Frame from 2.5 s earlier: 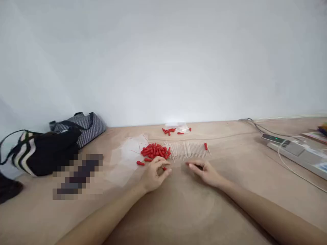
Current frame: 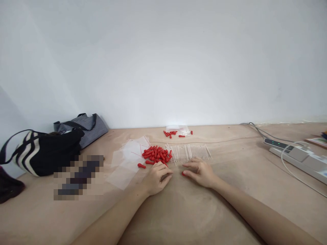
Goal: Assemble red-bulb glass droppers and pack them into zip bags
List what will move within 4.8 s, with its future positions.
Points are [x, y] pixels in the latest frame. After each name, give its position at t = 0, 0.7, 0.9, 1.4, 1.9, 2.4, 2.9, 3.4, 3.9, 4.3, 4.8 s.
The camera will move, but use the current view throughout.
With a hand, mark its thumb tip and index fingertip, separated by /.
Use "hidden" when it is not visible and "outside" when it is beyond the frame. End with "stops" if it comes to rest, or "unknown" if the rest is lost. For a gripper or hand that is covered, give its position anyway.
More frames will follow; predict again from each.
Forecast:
red rubber bulb: [184, 173] [187, 174] [187, 174] [173, 166] [172, 164] [170, 166] [169, 168] [172, 171] [173, 172] stops
glass dropper tube: hidden [208, 151] [209, 152] [184, 162] [182, 164] [182, 166] [179, 167] [182, 171] stops
left hand: [173, 177]/[176, 175] [185, 180]/[188, 171] [188, 177]/[191, 176] [172, 168]/[176, 167] [171, 166]/[175, 164] [173, 166]/[174, 167] [174, 167]/[175, 168] [177, 171]/[177, 172] [177, 172]/[177, 175] stops
right hand: [186, 171]/[182, 168] [207, 152]/[209, 156] [209, 151]/[211, 156] [191, 167]/[183, 164] [191, 169]/[182, 166] [187, 170]/[180, 167] [185, 172]/[179, 171] [188, 172]/[181, 172] [185, 172]/[182, 177] stops

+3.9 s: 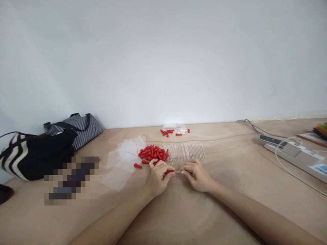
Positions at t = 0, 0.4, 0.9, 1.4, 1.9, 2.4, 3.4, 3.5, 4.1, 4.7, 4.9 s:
red rubber bulb: [170, 172] [170, 173] [171, 172] [175, 156] [203, 144] stops
glass dropper tube: [178, 171] [178, 173] [178, 172] [184, 158] [207, 150] [206, 151] stops
red rubber bulb: hidden hidden hidden hidden hidden [158, 165] [165, 168] [169, 175] [169, 171] [168, 168] [168, 169]
glass dropper tube: hidden hidden hidden hidden hidden hidden [196, 154] [188, 156] [179, 168] stops
left hand: [174, 172]/[174, 174] [174, 173]/[174, 176] [175, 173]/[176, 174] [161, 161]/[163, 157] [163, 164]/[166, 162] [162, 164]/[163, 162] [166, 170]/[169, 172] [172, 178]/[173, 178] [171, 174]/[174, 172] [170, 170]/[173, 167] [171, 171]/[173, 167]
right hand: [182, 171]/[179, 176] [180, 172]/[180, 179] [179, 171]/[179, 178] [188, 160]/[184, 160] [210, 151]/[207, 149] [204, 150]/[205, 151] [197, 154]/[197, 157] [194, 162]/[190, 160] [185, 170]/[184, 172] [185, 171]/[179, 171] [185, 170]/[179, 169]

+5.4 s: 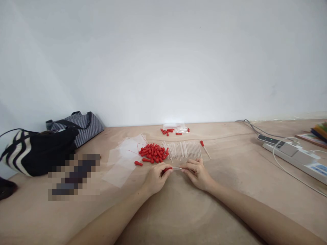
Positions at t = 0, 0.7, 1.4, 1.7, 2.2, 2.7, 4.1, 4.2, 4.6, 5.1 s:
red rubber bulb: [168, 169] [171, 172] [172, 167] [173, 169] [199, 143] stops
glass dropper tube: [177, 168] [178, 171] [180, 168] [181, 168] [204, 149] [203, 150] [205, 152] stops
red rubber bulb: hidden hidden hidden hidden [157, 169] [163, 165] [168, 165] [168, 164] [169, 166] [171, 170]
left hand: [171, 170]/[173, 171] [175, 171]/[175, 174] [173, 168]/[173, 166] [173, 169]/[173, 169] [162, 171]/[163, 168] [164, 166]/[166, 165] [169, 165]/[171, 165] [169, 165]/[171, 166] [172, 167]/[173, 167] [173, 169]/[175, 170]
right hand: [182, 170]/[178, 170] [184, 169]/[181, 172] [183, 169]/[182, 169] [184, 168]/[182, 168] [204, 148]/[204, 151] [202, 148]/[202, 150] [193, 168]/[181, 166] [193, 169]/[181, 166] [184, 169]/[179, 168] [185, 171]/[181, 171]

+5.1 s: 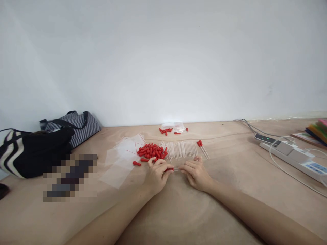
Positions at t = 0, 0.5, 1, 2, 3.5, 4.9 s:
red rubber bulb: [169, 169] [171, 172] [167, 166] [195, 142] stops
glass dropper tube: [177, 169] [177, 171] [178, 166] [200, 150] [201, 148] [205, 151]
red rubber bulb: hidden hidden hidden [162, 163] [169, 168] [168, 167]
left hand: [172, 169]/[174, 170] [174, 171]/[175, 172] [170, 168]/[171, 166] [157, 161]/[162, 164] [169, 169]/[172, 169] [170, 167]/[171, 169]
right hand: [184, 170]/[179, 171] [181, 170]/[178, 174] [188, 166]/[186, 168] [204, 153]/[205, 158] [197, 144]/[200, 149] [183, 171]/[178, 170]

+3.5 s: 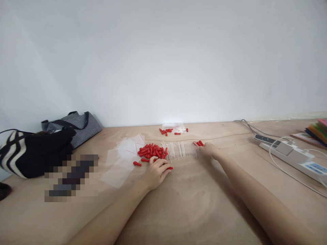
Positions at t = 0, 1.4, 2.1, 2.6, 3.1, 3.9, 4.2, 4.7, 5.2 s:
right hand: [197, 145]/[200, 150] [183, 171]/[178, 170] [184, 172]/[179, 172] [180, 170]/[180, 177] [184, 168]/[181, 169] [183, 169]/[180, 170] [183, 171]/[179, 170] [182, 171]/[180, 173] [180, 171]/[180, 177]

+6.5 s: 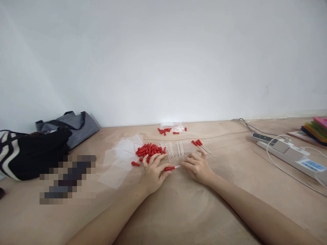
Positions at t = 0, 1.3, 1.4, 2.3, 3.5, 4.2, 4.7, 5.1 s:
red rubber bulb: [170, 168] [193, 142] [193, 142] hidden [193, 142] stops
glass dropper tube: [178, 166] [197, 147] [197, 147] hidden [201, 149] stops
left hand: [170, 171]/[171, 165] [161, 165]/[162, 162] [161, 164]/[162, 161] [167, 148]/[164, 148] [170, 170]/[173, 172] [168, 168]/[171, 169] [170, 169]/[173, 171] [172, 171]/[174, 173]
right hand: [185, 164]/[181, 166] [194, 146]/[196, 148] [194, 146]/[196, 147] unknown

